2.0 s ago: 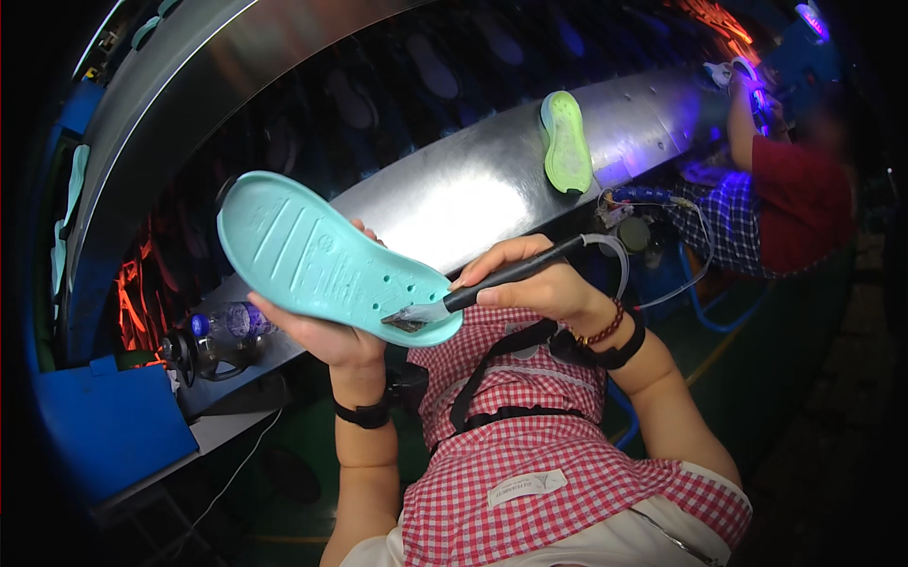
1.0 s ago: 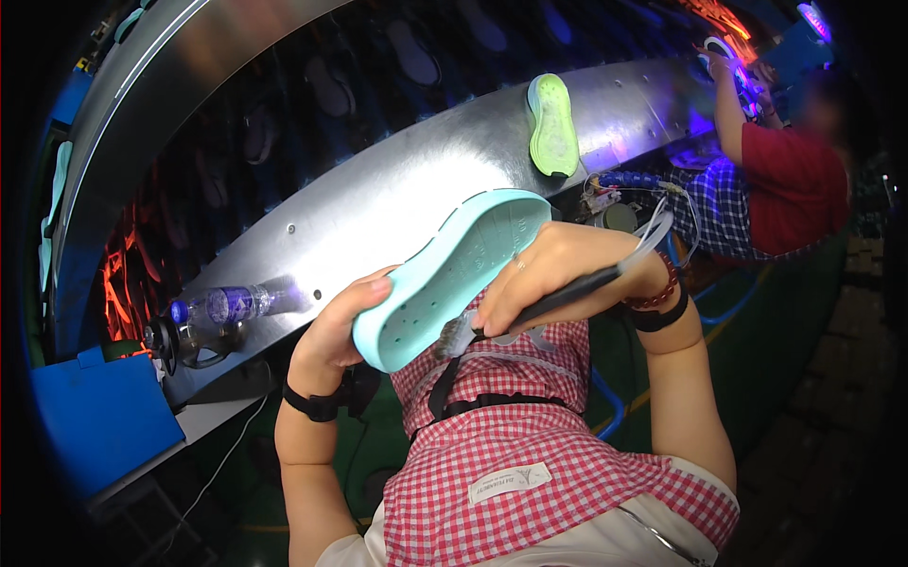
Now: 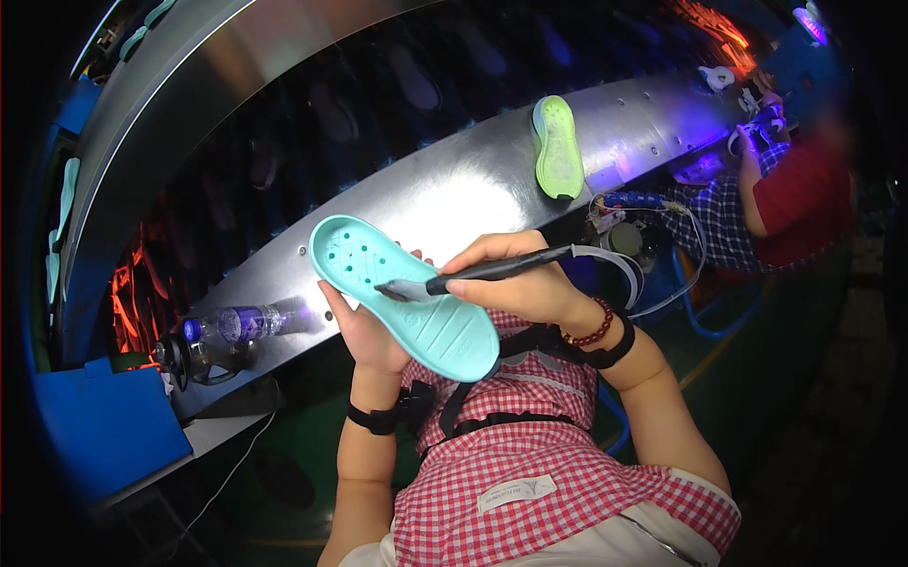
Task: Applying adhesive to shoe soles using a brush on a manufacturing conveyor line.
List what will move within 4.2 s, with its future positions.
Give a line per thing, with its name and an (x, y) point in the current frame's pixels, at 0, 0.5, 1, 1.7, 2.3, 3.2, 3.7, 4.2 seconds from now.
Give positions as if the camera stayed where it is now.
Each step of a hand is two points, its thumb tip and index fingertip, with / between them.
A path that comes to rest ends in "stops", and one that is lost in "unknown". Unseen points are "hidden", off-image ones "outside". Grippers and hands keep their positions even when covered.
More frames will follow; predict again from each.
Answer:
turquoise shoe sole: (404, 299) (379, 297) (324, 295) (333, 218) (342, 200) (447, 290) (416, 281) (421, 265)
black-handled glue brush with tube: (480, 272) (474, 299) (507, 324) (475, 309) (489, 305) (532, 321) (536, 286) (497, 230)
left hand: (322, 283)/(382, 239) (289, 303)/(344, 241) (230, 330)/(276, 237) (291, 292)/(333, 228) (290, 282)/(340, 217) (386, 291)/(420, 285) (364, 292)/(396, 283) (377, 284)/(412, 270)
right hand: (455, 295)/(443, 276) (451, 318)/(441, 297) (482, 354)/(466, 339) (455, 328)/(438, 307) (469, 338)/(449, 319) (521, 339)/(499, 334) (529, 310)/(506, 302) (480, 228)/(473, 209)

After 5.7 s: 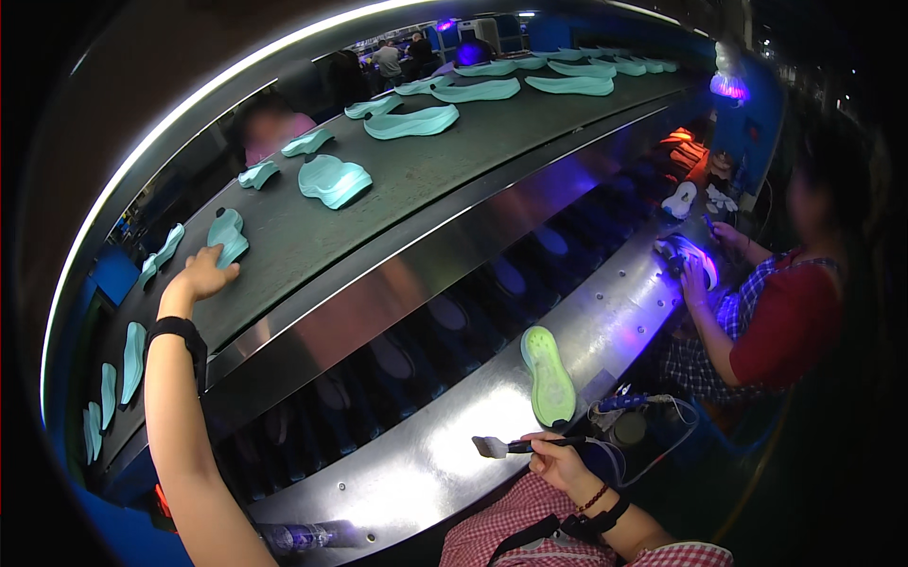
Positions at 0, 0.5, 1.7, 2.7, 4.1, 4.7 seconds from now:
turquoise shoe sole: (226, 238) (204, 365) (441, 513) (411, 509) (348, 525) (397, 481)
black-handled glue brush with tube: (528, 447) (524, 443) (473, 494) (491, 533) (482, 544) (492, 559)
left hand: (237, 271)/(218, 248) (146, 411)/(147, 390) (386, 501)/(429, 481) (358, 500)/(401, 479) (292, 550)/(317, 492) (356, 523)/(398, 497)
right hand: (536, 443)/(526, 438) (533, 443)/(519, 434) (468, 501)/(456, 489) (481, 549)/(468, 541) (475, 556)/(457, 548) outside

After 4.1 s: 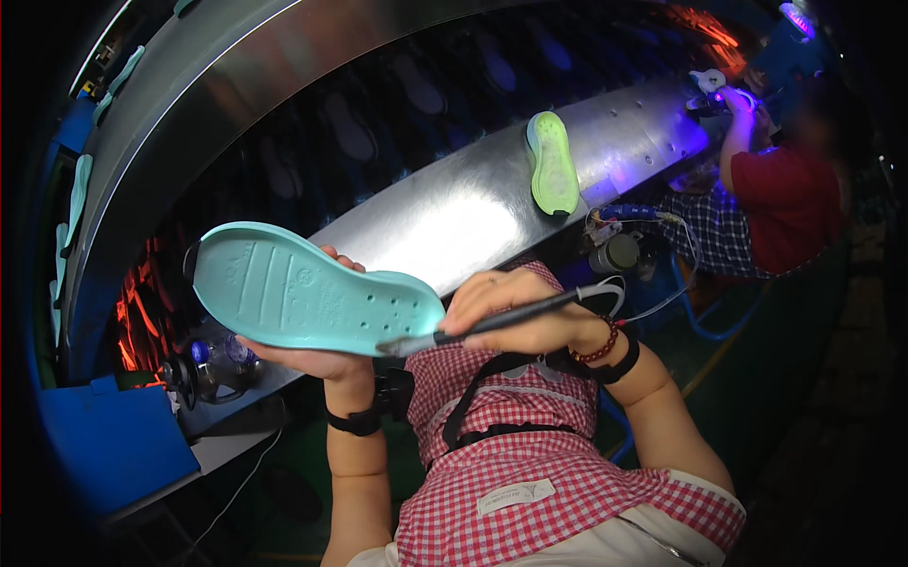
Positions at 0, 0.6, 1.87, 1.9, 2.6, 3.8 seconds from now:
turquoise shoe sole: (312, 295) (381, 232) (428, 286) (423, 287) (356, 288) (380, 263)
black-handled glue brush with tube: (485, 323) (500, 346) (514, 298) (510, 304) (486, 294) (480, 267)
left hand: (238, 346)/(278, 245) (322, 294)/(379, 259) (343, 313)/(390, 299) (343, 314)/(392, 300) (302, 277)/(359, 240) (318, 271)/(370, 222)
right hand: (473, 343)/(454, 326) (495, 377)/(474, 362) (511, 328)/(488, 315) (507, 329)/(484, 317) (479, 320)/(456, 290) (482, 275)/(469, 259)

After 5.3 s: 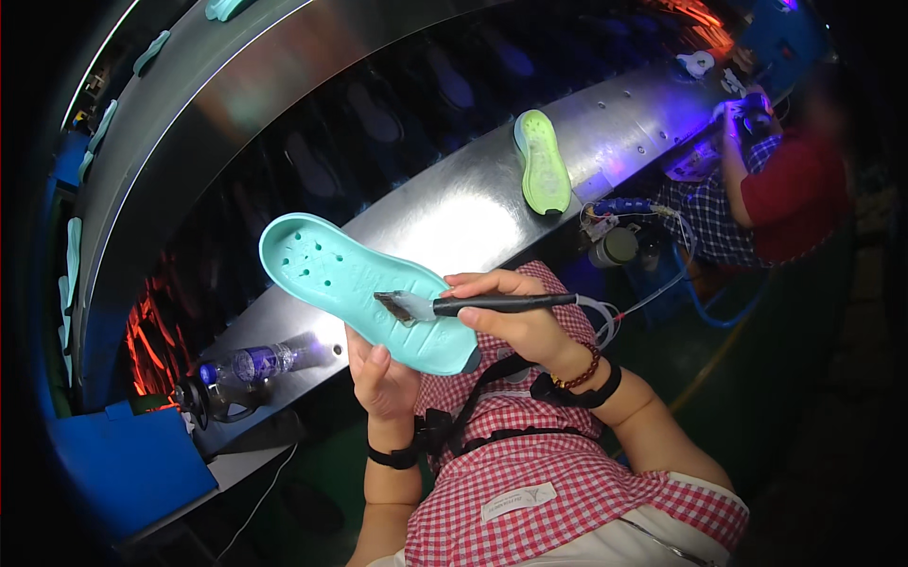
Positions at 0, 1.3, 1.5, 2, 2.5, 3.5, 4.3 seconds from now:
turquoise shoe sole: (369, 293) (377, 270) (378, 262) (375, 273) (348, 305) (322, 312) (304, 287)
black-handled glue brush with tube: (477, 303) (465, 315) (470, 314) (481, 314) (460, 339) (485, 346) (454, 311)
left hand: (382, 353)/(364, 287) (442, 334)/(411, 292) (442, 339)/(402, 286) (282, 334)/(370, 242) (268, 351)/(345, 252) (243, 350)/(295, 254) (234, 354)/(283, 245)
right hand: (465, 315)/(452, 294) (450, 325)/(446, 303) (452, 325)/(449, 301) (467, 328)/(461, 304) (445, 353)/(434, 330) (458, 375)/(438, 354) (460, 316)/(440, 306)

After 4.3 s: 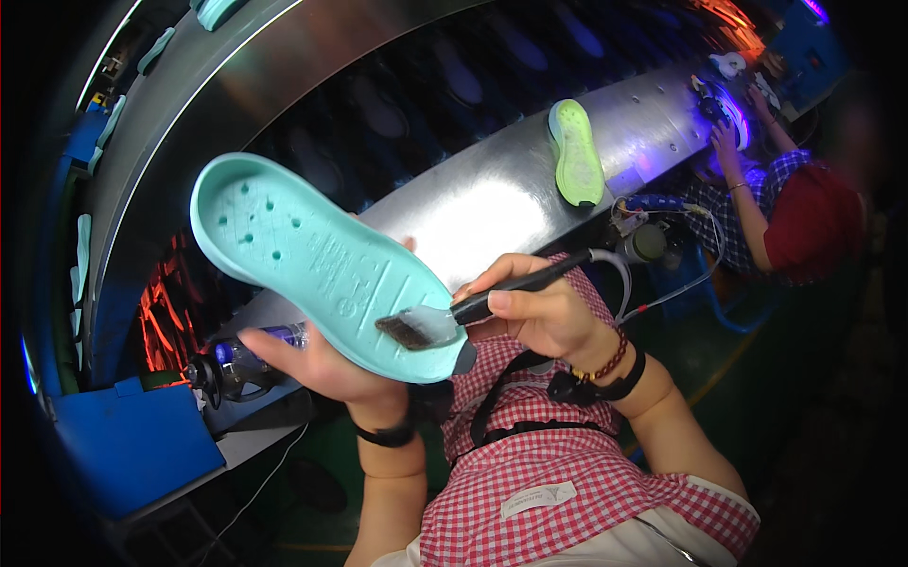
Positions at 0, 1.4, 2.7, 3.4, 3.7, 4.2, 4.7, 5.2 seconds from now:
turquoise shoe sole: (326, 269) (366, 213) (439, 298) (293, 260) (58, 241) (68, 249) stops
black-handled glue brush with tube: (485, 301) (510, 389) (580, 291) (567, 272) (554, 245) (586, 241) (580, 231) (588, 226)
left hand: (248, 337)/(305, 224) (267, 303)/(362, 226) (374, 312)/(416, 305) (227, 339)/(296, 278) (69, 328)/(82, 254) (471, 410)/(434, 376) (488, 363)/(446, 352) (476, 332)/(445, 330)
right hand: (491, 306)/(471, 295) (495, 413)/(481, 403) (568, 321)/(539, 310) (580, 282)/(561, 264) (569, 242)/(548, 230) (595, 237)/(581, 228) (586, 223)/(572, 216) (596, 217)/(582, 211)

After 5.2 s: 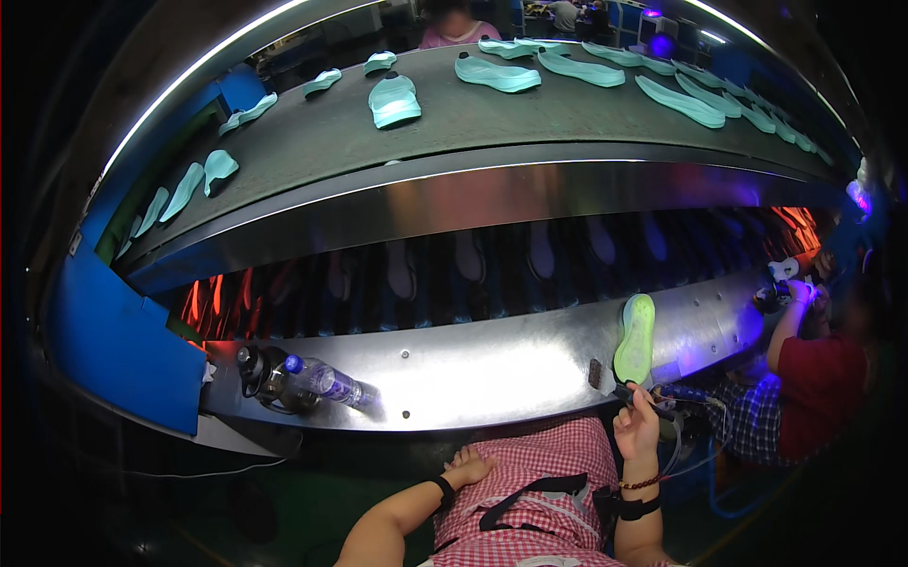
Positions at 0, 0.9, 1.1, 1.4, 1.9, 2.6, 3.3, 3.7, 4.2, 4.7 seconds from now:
left hand: (499, 457)/(469, 446) (490, 471)/(449, 463) (493, 461)/(456, 456) (485, 457)/(459, 452) (464, 471)/(468, 472) (468, 462)/(461, 448) (462, 453)/(457, 429) (425, 416)/(409, 427) (461, 390)/(422, 404) (430, 342)/(439, 294)
right hand: (640, 389)/(631, 383) (632, 393)/(626, 386) (634, 394)/(627, 386) (634, 394)/(629, 385) (639, 394)/(633, 385) (626, 393)/(620, 383) (629, 386)/(625, 378) (651, 387)/(645, 380) (660, 385)/(652, 378) (651, 388)/(645, 381)

